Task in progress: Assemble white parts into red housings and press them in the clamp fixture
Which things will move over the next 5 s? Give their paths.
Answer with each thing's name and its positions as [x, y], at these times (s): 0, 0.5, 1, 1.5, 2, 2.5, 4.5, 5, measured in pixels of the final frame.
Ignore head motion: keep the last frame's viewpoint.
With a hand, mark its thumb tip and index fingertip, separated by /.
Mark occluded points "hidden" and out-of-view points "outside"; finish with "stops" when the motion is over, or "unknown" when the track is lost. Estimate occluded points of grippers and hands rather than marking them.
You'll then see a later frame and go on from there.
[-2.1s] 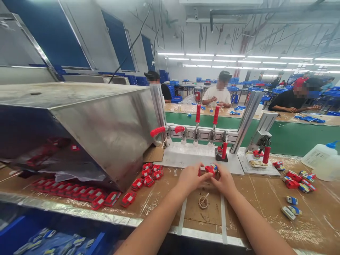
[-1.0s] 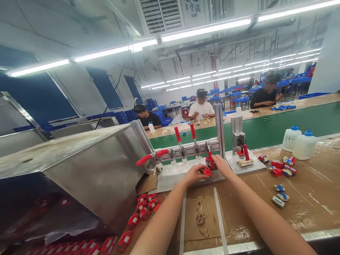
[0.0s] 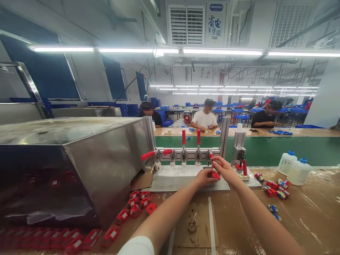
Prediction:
red plastic housing: [216, 175] [208, 169] [206, 171] [200, 172] [198, 170] [197, 170] hidden hidden
left hand: [219, 182]/[217, 175] [210, 170]/[208, 166] [209, 173]/[207, 169] [204, 172]/[201, 170] [200, 170]/[200, 169] [195, 167]/[199, 167] unknown
right hand: [213, 162]/[211, 161] [213, 161]/[210, 160] [214, 165]/[211, 162] [217, 145]/[217, 145] [207, 176]/[209, 171] [203, 179]/[206, 176] unknown

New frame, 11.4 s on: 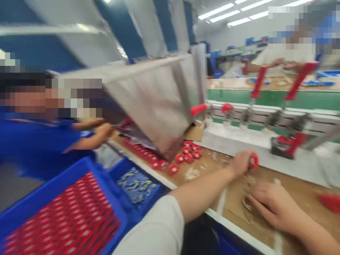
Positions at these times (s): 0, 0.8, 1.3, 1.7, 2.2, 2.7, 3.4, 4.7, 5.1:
red plastic housing: [253, 161] [256, 168] [257, 168] [258, 167] [259, 168] [261, 167] [257, 160] [255, 156] [263, 160]
white and blue insert: outside outside outside outside outside outside outside [273, 165] [268, 164]
thin applicator stick: hidden [270, 168] [268, 167] [265, 174] [268, 171] [267, 173] [253, 197] stops
left hand: [260, 161]/[259, 165] [257, 159]/[261, 170] [257, 159]/[260, 170] [258, 159]/[260, 170] [259, 159]/[260, 171] [263, 156]/[264, 170] [260, 147]/[261, 161] [255, 145]/[261, 154] [265, 155]/[266, 162]
right hand: [250, 202]/[259, 214] [284, 168]/[287, 184] [279, 167]/[285, 183] [274, 170]/[285, 187] [276, 168]/[284, 184] [274, 170]/[286, 187] [310, 186]/[309, 190] [273, 165]/[266, 153] [266, 168]/[265, 149]

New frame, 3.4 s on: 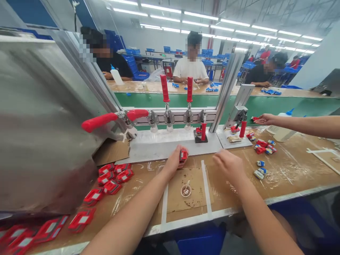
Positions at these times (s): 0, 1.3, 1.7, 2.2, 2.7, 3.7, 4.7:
red plastic housing: [183, 155] [181, 152] [187, 153] [192, 145] [209, 138] [233, 130] [231, 128]
white and blue insert: [259, 175] [192, 153] [190, 154] hidden hidden hidden hidden
red toggle clamp lever: [243, 129] [243, 129] [243, 129] [243, 129] [243, 129] [265, 110] [248, 124]
left hand: [182, 144]/[187, 154] [178, 143]/[186, 148] [186, 148]/[190, 153] [191, 148]/[194, 139] [211, 144]/[211, 136] [237, 135]/[233, 130] [236, 132]/[231, 129]
right hand: [211, 157]/[213, 159] [192, 154]/[188, 146] [190, 158]/[187, 144] [195, 149]/[190, 138] [212, 140]/[207, 132] [268, 107]/[259, 107] [247, 134]/[241, 132]

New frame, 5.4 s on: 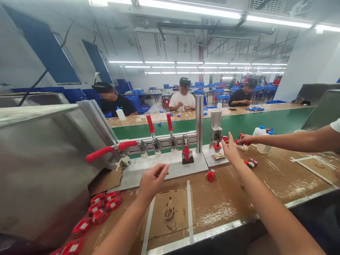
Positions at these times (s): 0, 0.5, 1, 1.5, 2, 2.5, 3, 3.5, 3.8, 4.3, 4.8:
red plastic housing: [113, 203] [113, 203] [113, 203] [113, 203] [113, 203] [113, 203] [113, 203] [124, 203] [169, 172] [175, 178] [176, 182]
thin applicator stick: [169, 209] [169, 209] [169, 209] [169, 209] [169, 209] [169, 209] [169, 209] [169, 210] [169, 209] [169, 213] [178, 176]
red toggle clamp lever: [225, 139] [225, 139] [225, 139] [226, 139] [224, 142] [221, 145] stops
left hand: [169, 167]/[171, 169] [209, 161]/[209, 156] [220, 149]/[217, 144] [220, 149]/[217, 145] [219, 149]/[217, 145] [218, 150]/[217, 146] [110, 216]/[108, 214] [128, 206]/[124, 202] [172, 178]/[171, 172] [181, 181]/[181, 175] [181, 185]/[180, 185]

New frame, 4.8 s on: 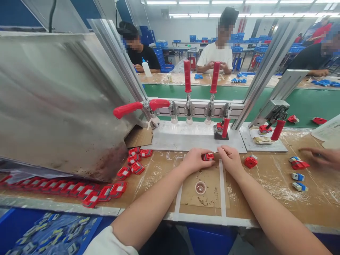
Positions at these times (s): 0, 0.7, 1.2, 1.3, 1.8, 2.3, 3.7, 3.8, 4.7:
red plastic housing: [208, 157] [208, 156] [210, 156] [209, 153] [208, 156] [209, 156] [207, 147] [211, 148] [205, 148]
white and blue insert: [299, 187] [299, 187] [299, 187] [299, 187] [299, 187] [299, 187] [301, 183] [301, 185] [222, 143]
thin applicator stick: [213, 153] [213, 154] [204, 185] [203, 185] [214, 153] [213, 155] [201, 182] stops
left hand: [214, 162]/[211, 161] [214, 162]/[209, 162] [214, 162]/[214, 152] [214, 161]/[215, 151] [213, 162]/[214, 153] [213, 162]/[214, 154] [214, 151]/[211, 147] [217, 154]/[213, 147] [212, 156]/[206, 145]
right hand: [218, 148]/[226, 158] [217, 148]/[225, 158] [206, 176]/[220, 181] [203, 184]/[215, 187] [219, 148]/[227, 158] [216, 150]/[224, 159] [293, 176]/[298, 175] [294, 182]/[297, 181] [226, 146]/[219, 140]

